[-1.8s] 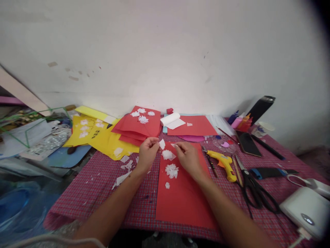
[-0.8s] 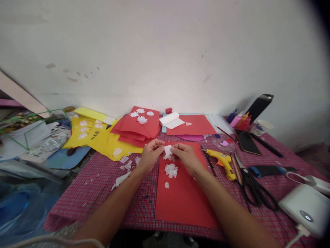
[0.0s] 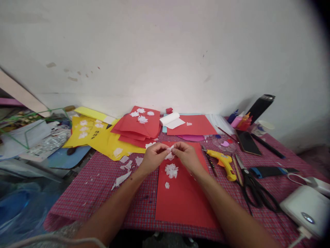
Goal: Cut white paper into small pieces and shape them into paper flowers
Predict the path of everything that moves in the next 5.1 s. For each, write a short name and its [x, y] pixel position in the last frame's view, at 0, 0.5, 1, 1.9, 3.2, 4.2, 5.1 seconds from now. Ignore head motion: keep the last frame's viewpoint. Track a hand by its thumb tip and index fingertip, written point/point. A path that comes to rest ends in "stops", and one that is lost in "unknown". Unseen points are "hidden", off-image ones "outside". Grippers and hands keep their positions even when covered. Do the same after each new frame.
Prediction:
left hand: [169, 151]/[169, 151] [169, 150]/[169, 150] [168, 149]/[171, 150] [167, 150]/[172, 150] [167, 150]/[169, 150] [167, 150]/[168, 145] [163, 144]/[163, 144]

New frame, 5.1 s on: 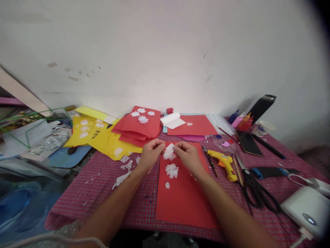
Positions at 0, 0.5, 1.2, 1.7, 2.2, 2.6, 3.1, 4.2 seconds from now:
small white paper square: hidden hidden hidden [154, 143] [153, 146] [153, 144] [153, 139] [168, 148]
left hand: [164, 144]/[164, 144] [155, 147]/[158, 140] [155, 146]/[154, 151] [150, 139]/[152, 142] [150, 140]/[151, 144] [150, 141]/[151, 145] [151, 138]/[152, 141] [167, 148]/[166, 151]

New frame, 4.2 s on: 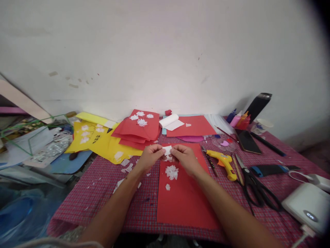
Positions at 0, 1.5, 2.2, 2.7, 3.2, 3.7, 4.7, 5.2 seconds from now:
right hand: [171, 149]/[172, 155] [171, 156]/[169, 158] [169, 156]/[168, 156] [171, 156]/[168, 157] stops

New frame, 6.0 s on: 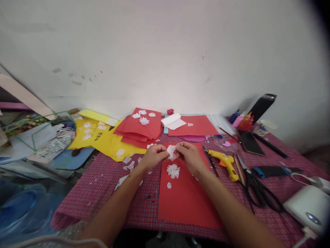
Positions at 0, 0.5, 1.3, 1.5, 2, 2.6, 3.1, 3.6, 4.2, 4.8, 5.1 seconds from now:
right hand: [177, 148]/[178, 151] [181, 144]/[182, 147] [174, 151]/[171, 152] [172, 154]/[170, 155] stops

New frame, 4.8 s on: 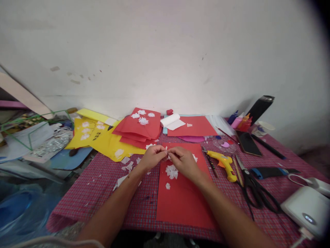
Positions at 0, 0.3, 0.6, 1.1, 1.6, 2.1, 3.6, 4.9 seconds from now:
right hand: [171, 154]/[167, 156] [171, 154]/[167, 157] [171, 154]/[167, 158] [170, 154]/[167, 157] [171, 154]/[168, 158] [171, 155]/[167, 156] [170, 153]/[171, 156] [179, 147]/[179, 149]

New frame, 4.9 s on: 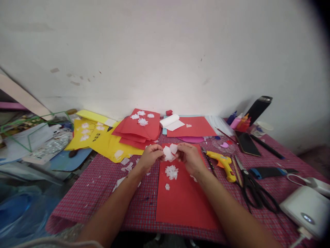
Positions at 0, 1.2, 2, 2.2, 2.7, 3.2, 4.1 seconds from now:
right hand: [178, 148]/[178, 150] [171, 152]/[171, 154] [173, 148]/[173, 152] [173, 148]/[173, 152] [174, 148]/[174, 150] [171, 154]/[167, 154] [171, 154]/[168, 156]

